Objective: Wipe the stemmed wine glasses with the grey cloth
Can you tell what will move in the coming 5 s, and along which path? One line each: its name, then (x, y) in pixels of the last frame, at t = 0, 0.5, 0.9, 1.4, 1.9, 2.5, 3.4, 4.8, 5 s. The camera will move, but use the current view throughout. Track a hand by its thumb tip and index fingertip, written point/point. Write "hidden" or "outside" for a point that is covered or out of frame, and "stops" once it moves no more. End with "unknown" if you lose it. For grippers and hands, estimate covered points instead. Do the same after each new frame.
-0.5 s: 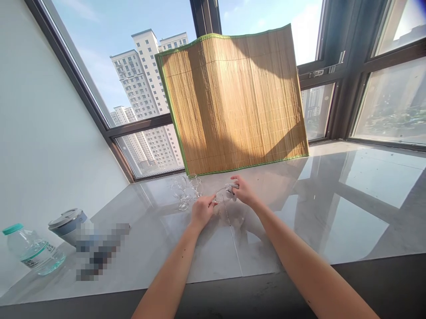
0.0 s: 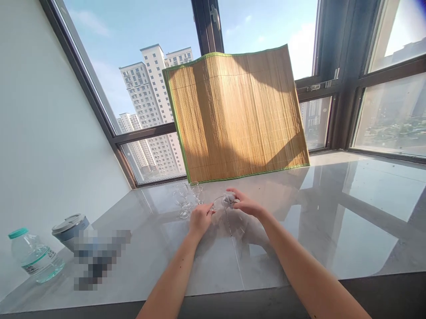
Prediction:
grey cloth: (230, 201) (227, 197) (234, 189) (222, 202) (223, 205) (226, 205) (248, 195) (235, 201) (235, 201)
clear stemmed wine glass: (222, 204) (221, 202) (222, 197) (217, 194) (218, 195) (222, 196) (247, 186) (244, 181) (244, 181)
clear stemmed wine glass: (196, 199) (196, 199) (196, 199) (196, 199) (196, 199) (196, 199) (196, 199) (210, 195) (212, 196)
left hand: (212, 209)/(215, 204) (218, 209)/(219, 205) (220, 205)/(221, 207) (219, 202)/(215, 201) (218, 207)/(217, 203) (218, 213)/(225, 209) (204, 203)/(194, 198) (212, 203)/(210, 198) (214, 203)/(212, 200)
right hand: (235, 206)/(226, 191) (233, 198)/(226, 187) (237, 185)/(239, 181) (221, 203)/(223, 194) (225, 202)/(225, 193) (223, 205)/(226, 192) (248, 191)/(259, 182) (237, 200)/(238, 193) (236, 200)/(235, 190)

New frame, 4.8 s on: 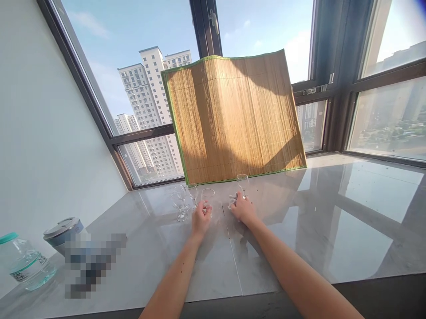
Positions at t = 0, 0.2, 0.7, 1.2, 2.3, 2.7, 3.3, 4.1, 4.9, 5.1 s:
grey cloth: (234, 205) (233, 205) (219, 202) (228, 205) (229, 202) (219, 213) (222, 212) (221, 216) (238, 210) (241, 208)
clear stemmed wine glass: (208, 199) (210, 200) (211, 205) (217, 208) (205, 200) (208, 203) (207, 202) (213, 200) (237, 194) (240, 192)
left hand: (210, 207)/(209, 202) (212, 207)/(210, 204) (209, 211)/(208, 206) (204, 212)/(210, 205) (204, 208)/(206, 204) (215, 207)/(212, 205) (208, 203)/(208, 204) (214, 215)/(217, 207) (182, 208)/(173, 202) (180, 209)/(167, 207)
right hand: (235, 204)/(236, 197) (234, 204)/(233, 193) (221, 206)/(220, 191) (229, 208)/(225, 195) (226, 199)/(230, 190) (219, 213)/(219, 198) (221, 210)/(219, 198) (222, 216)/(218, 200) (236, 202)/(241, 195) (242, 200)/(249, 193)

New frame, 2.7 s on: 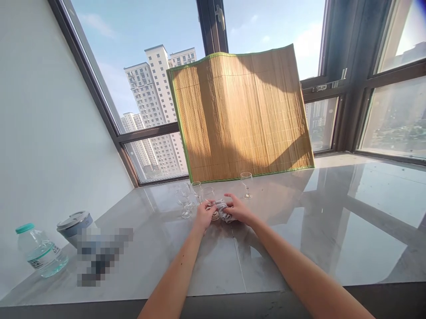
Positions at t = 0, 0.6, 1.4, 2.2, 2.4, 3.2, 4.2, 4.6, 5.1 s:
grey cloth: (223, 211) (226, 210) (224, 214) (242, 208) (245, 207) (248, 204) (223, 206) (234, 198) (230, 203)
clear stemmed wine glass: (212, 200) (211, 199) (217, 198) (242, 192) (245, 191) (250, 185) (252, 189) stops
clear stemmed wine glass: (184, 206) (184, 206) (184, 206) (184, 206) (184, 206) hidden (217, 205) stops
left hand: (219, 205)/(216, 202) (212, 201)/(211, 202) (218, 212)/(221, 204) (186, 205)/(177, 199) (184, 206)/(171, 203) unknown
right hand: (222, 211)/(223, 196) (225, 208)/(223, 196) (226, 214)/(221, 198) (240, 201)/(245, 193) (246, 198)/(253, 192) (251, 195)/(261, 188) (223, 206)/(225, 186) (235, 200)/(238, 184) (230, 200)/(234, 186)

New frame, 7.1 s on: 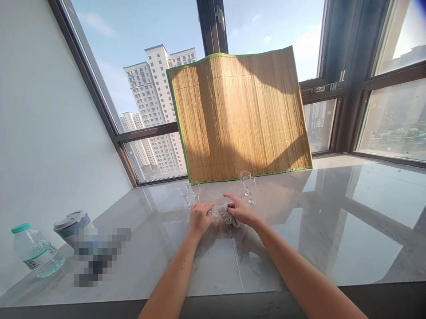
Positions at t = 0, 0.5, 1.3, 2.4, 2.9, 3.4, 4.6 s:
grey cloth: (228, 214) (228, 205) (227, 206) (225, 209) (228, 204) (222, 205) (249, 210)
clear stemmed wine glass: (218, 210) (219, 206) (217, 206) (218, 209) (219, 205) (215, 202) (249, 195)
left hand: (207, 213)/(215, 205) (207, 211)/(215, 202) (206, 210)/(212, 202) (206, 212)/(214, 204) (210, 211)/(216, 202) (214, 204)/(212, 203) (188, 204)/(186, 200)
right hand: (229, 211)/(222, 196) (227, 202)/(232, 185) (226, 205)/(227, 188) (224, 208)/(228, 196) (230, 204)/(229, 191) (222, 206)/(227, 190) (249, 211)/(255, 193)

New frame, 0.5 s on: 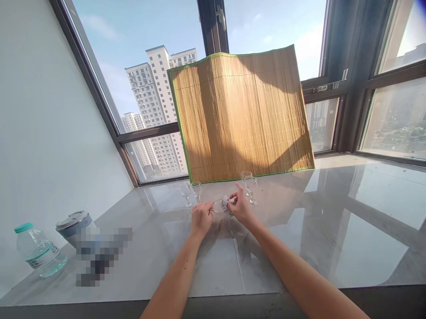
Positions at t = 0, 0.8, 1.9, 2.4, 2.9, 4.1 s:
grey cloth: (230, 205) (228, 205) (226, 209) (229, 204) (223, 205) (250, 210)
clear stemmed wine glass: (220, 206) (218, 205) (219, 209) (221, 205) (216, 202) (251, 195)
left hand: (208, 211)/(216, 202) (207, 210)/(214, 202) (207, 212)/(215, 204) (211, 211)/(217, 202) (215, 204)/(213, 203) (189, 204)/(187, 200)
right hand: (228, 202)/(234, 185) (227, 205)/(228, 188) (225, 208)/(229, 195) (232, 203)/(230, 191) (223, 206)/(228, 190) (250, 211)/(256, 193)

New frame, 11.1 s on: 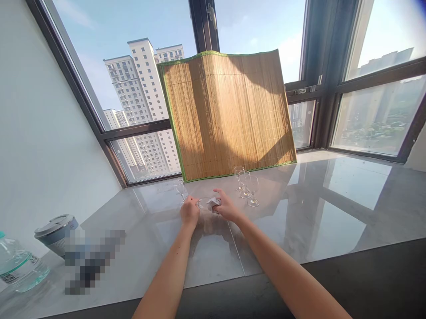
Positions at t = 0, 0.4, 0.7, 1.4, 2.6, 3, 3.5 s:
grey cloth: (214, 203) (219, 191) (220, 191) (212, 206) (221, 197) (221, 198) (213, 204)
clear stemmed wine glass: (206, 202) (207, 195) (203, 194) (200, 194) (225, 182) stops
clear stemmed wine glass: (181, 191) (181, 191) (181, 191) (181, 191) (183, 190) (190, 190) (201, 191)
left hand: (197, 202)/(201, 201) (202, 201)/(204, 201) (200, 202)/(201, 198) (192, 202)/(190, 197) (189, 199)/(187, 196) (194, 197)/(193, 195) (198, 200)/(200, 196)
right hand: (215, 208)/(213, 191) (218, 193)/(222, 183) (219, 193)/(224, 183) (214, 210)/(213, 195) (225, 203)/(222, 191) (226, 205)/(220, 189) (216, 205)/(214, 191)

